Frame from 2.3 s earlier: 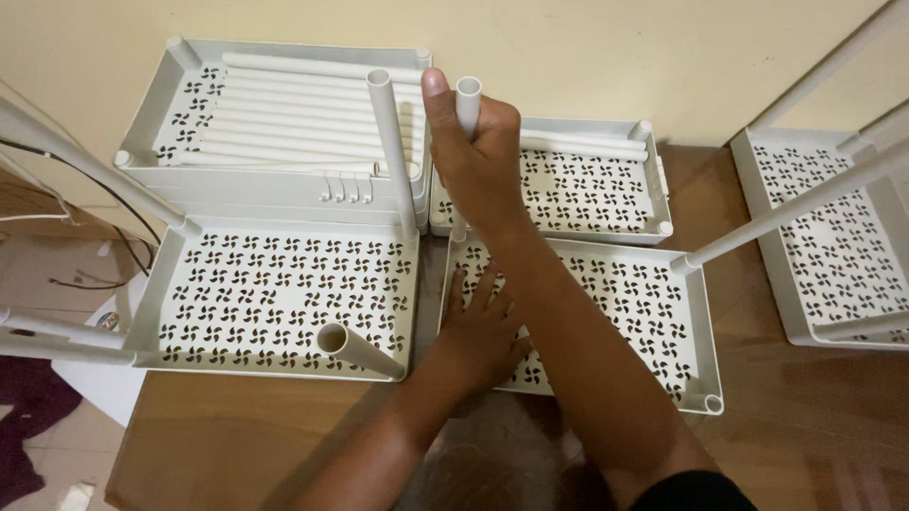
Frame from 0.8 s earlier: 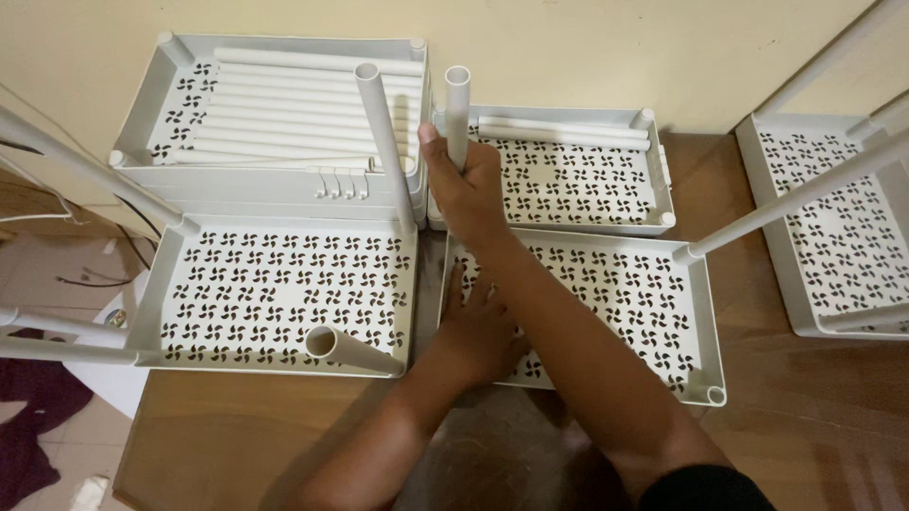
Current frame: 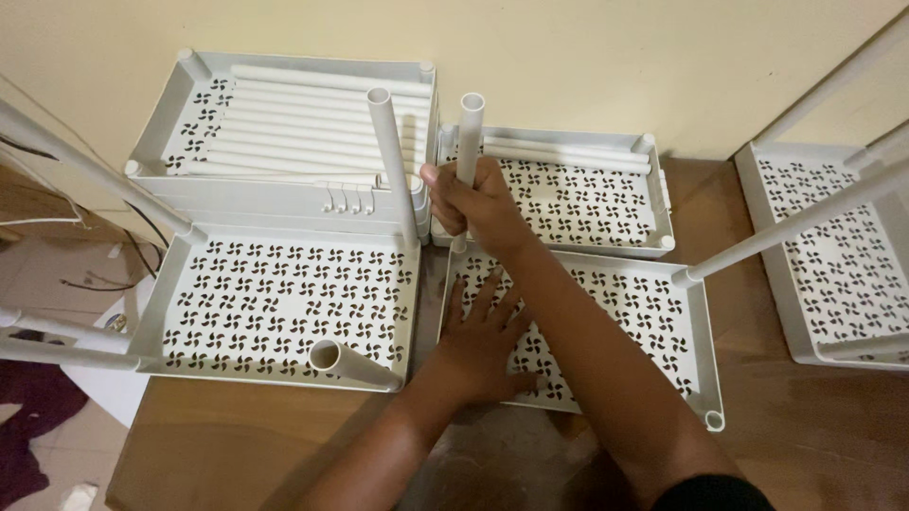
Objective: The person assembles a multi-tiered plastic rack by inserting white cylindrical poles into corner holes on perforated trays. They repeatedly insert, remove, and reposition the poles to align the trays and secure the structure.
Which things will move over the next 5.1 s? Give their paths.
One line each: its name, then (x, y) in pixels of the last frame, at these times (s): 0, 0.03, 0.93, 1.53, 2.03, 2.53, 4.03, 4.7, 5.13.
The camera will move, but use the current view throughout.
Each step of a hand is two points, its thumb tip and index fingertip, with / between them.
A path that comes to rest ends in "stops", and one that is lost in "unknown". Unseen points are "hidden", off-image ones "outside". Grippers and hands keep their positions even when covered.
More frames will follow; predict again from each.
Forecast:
white plastic pole: (565, 158) (565, 158) (565, 158) (565, 158) (565, 158) (565, 158) (575, 183) (854, 318) (898, 380)
left hand: (541, 387)/(536, 301) (542, 386)/(536, 301) (536, 389)/(534, 303) (534, 408)/(530, 308) (536, 406)/(532, 301) (544, 401)/(536, 294) (537, 351)/(530, 298) (629, 415)/(634, 366) (687, 417)/(693, 382)
right hand: (434, 168)/(455, 209) (434, 167)/(454, 209) (447, 149)/(448, 199) (442, 154)/(449, 199) (442, 159)/(446, 200) (484, 196)/(485, 207) (577, 205)/(588, 183) (844, 304)/(812, 292) (906, 345)/(851, 361)

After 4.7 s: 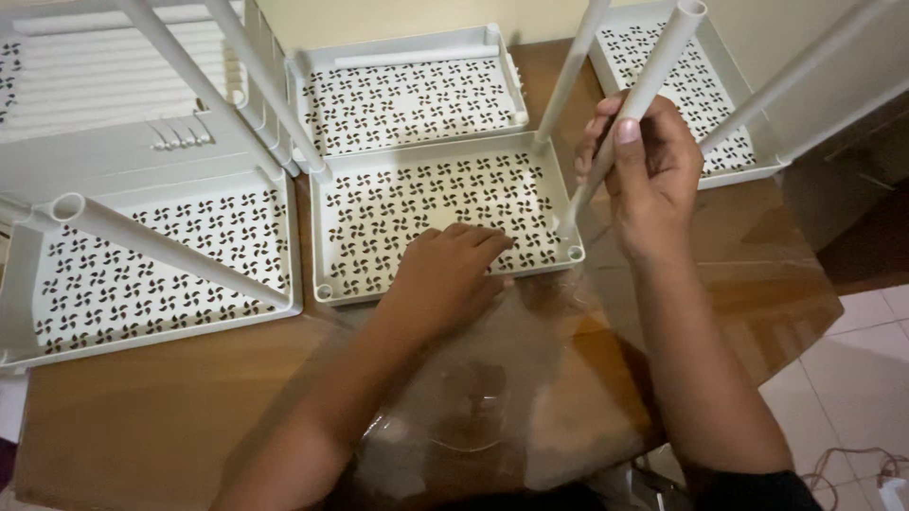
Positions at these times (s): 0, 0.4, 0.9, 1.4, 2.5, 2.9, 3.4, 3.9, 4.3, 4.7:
white plastic pole: (626, 121) (674, 172) (668, 192) (640, 184) (647, 192) (640, 193) (638, 192) (633, 195) (634, 187) (634, 195)
left hand: (509, 287)/(509, 243) (565, 280)/(566, 247) stops
right hand: (630, 118)/(610, 117) (686, 144)/(658, 177) (655, 165)/(644, 211) (610, 167)/(621, 206) (658, 130)/(667, 184) (659, 158)/(627, 181) (626, 148)/(610, 207) (600, 181)/(632, 214) (604, 175)/(631, 209) (642, 170)/(616, 197)

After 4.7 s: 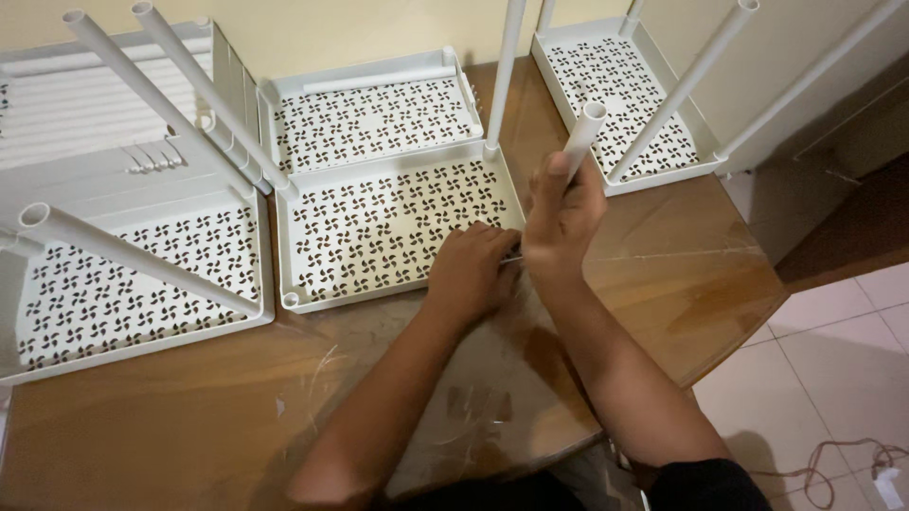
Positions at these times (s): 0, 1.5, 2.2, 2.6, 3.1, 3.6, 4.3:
white plastic pole: (558, 182) (596, 187) stops
white plastic pole: (379, 80) (379, 80) (379, 80) (379, 80) (380, 82) (375, 95) (341, 25)
left hand: (516, 265)/(518, 242) (487, 268)/(492, 238) (386, 242)/(381, 214) stops
right hand: (560, 157)/(547, 185) (560, 184)/(612, 171) (380, 157)/(392, 156) (381, 104)/(393, 88) (394, 102)/(396, 77) (402, 95)/(392, 86) (337, 65)/(338, 48)

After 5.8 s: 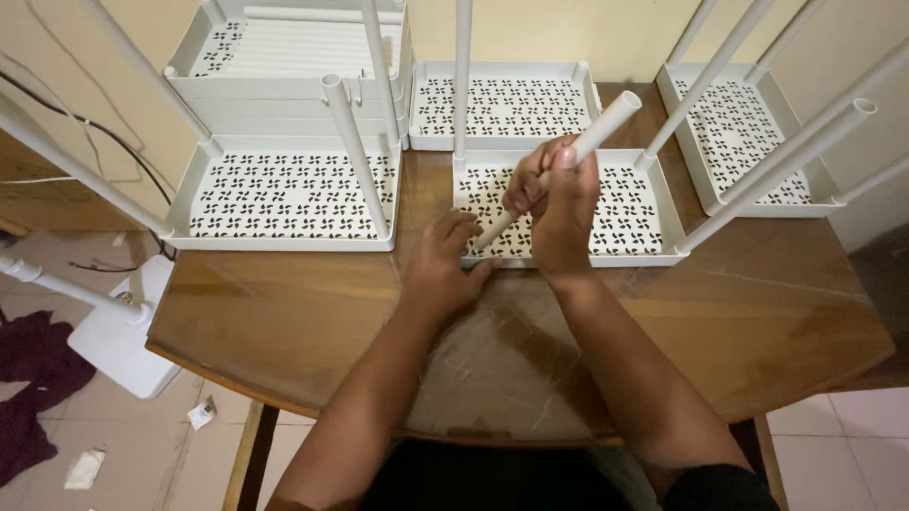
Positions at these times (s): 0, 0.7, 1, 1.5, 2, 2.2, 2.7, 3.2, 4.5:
white plastic pole: (555, 173) (497, 183) (470, 181) (469, 171) (466, 173) (472, 173) (471, 174) (467, 160) (475, 166)
left hand: (496, 264)/(480, 232) (473, 267)/(471, 239) (468, 267)/(467, 237) (474, 267)/(472, 232) (471, 264)/(473, 236) (471, 264)/(472, 234) (475, 261)/(477, 227) (467, 250)/(471, 211) (476, 257)/(476, 223)
right hand: (568, 151)/(548, 167) (490, 166)/(480, 182) (453, 163)/(453, 189) (444, 149)/(464, 195) (450, 123)/(438, 145) (447, 112)/(454, 164) (434, 123)/(461, 167) (445, 113)/(437, 141) (452, 123)/(462, 166)

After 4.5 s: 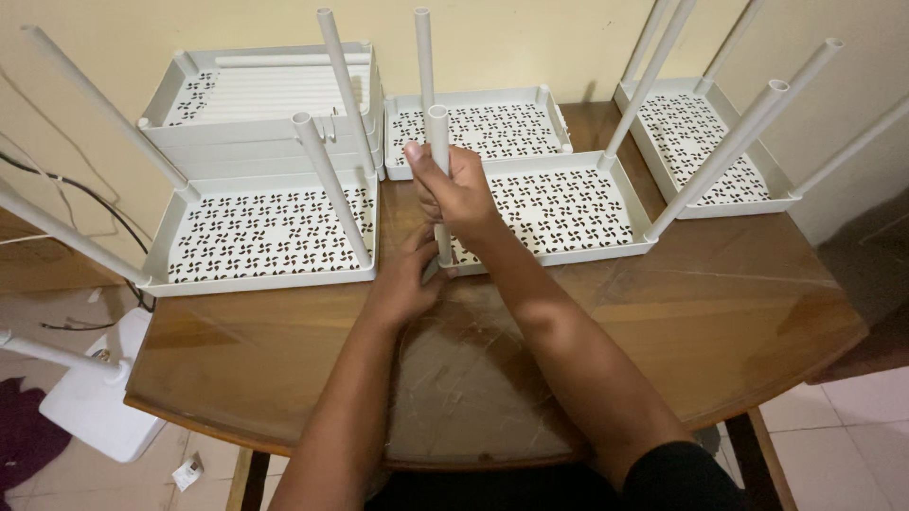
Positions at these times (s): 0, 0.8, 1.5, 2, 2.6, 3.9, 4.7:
left hand: (452, 274)/(450, 241) (449, 273)/(445, 243) (448, 275)/(447, 243) (449, 271)/(450, 230) (453, 270)/(449, 241) (365, 237)/(331, 226) (375, 234)/(338, 232)
right hand: (415, 148)/(428, 187) (425, 155)/(431, 200) (416, 158)/(425, 199) (416, 163)/(427, 201) (414, 175)/(422, 199) (458, 280)/(459, 245) (457, 281)/(458, 253)

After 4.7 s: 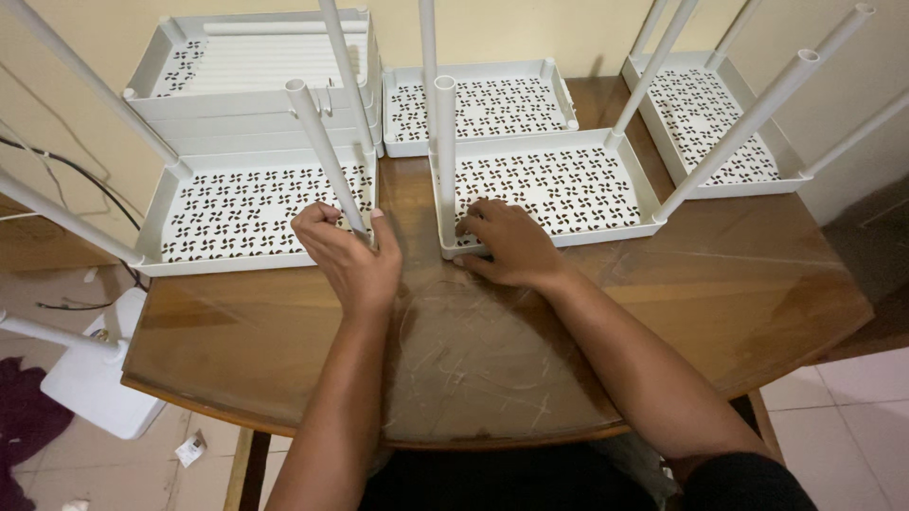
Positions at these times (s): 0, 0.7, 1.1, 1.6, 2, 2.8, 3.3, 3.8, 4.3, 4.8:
small white plastic hook: hidden hidden hidden hidden hidden hidden hidden (557, 79) (563, 160) (501, 225)
left hand: (374, 214)/(335, 213) (488, 265)/(494, 249) (514, 251)/(521, 234) (550, 192)/(539, 166) (550, 185)/(529, 140) (550, 200)/(525, 144) (552, 199)/(526, 147) (540, 193)/(535, 149) (555, 224)/(557, 210) (479, 249)/(471, 243)
right hand: (460, 264)/(461, 234) (484, 230)/(484, 217) (550, 141)/(551, 151) (575, 111)/(581, 109) (565, 107)/(572, 100) (570, 108)/(572, 97) (571, 108)/(568, 91) (560, 78)/(567, 78) (570, 145)/(570, 141) (506, 226)/(503, 212)

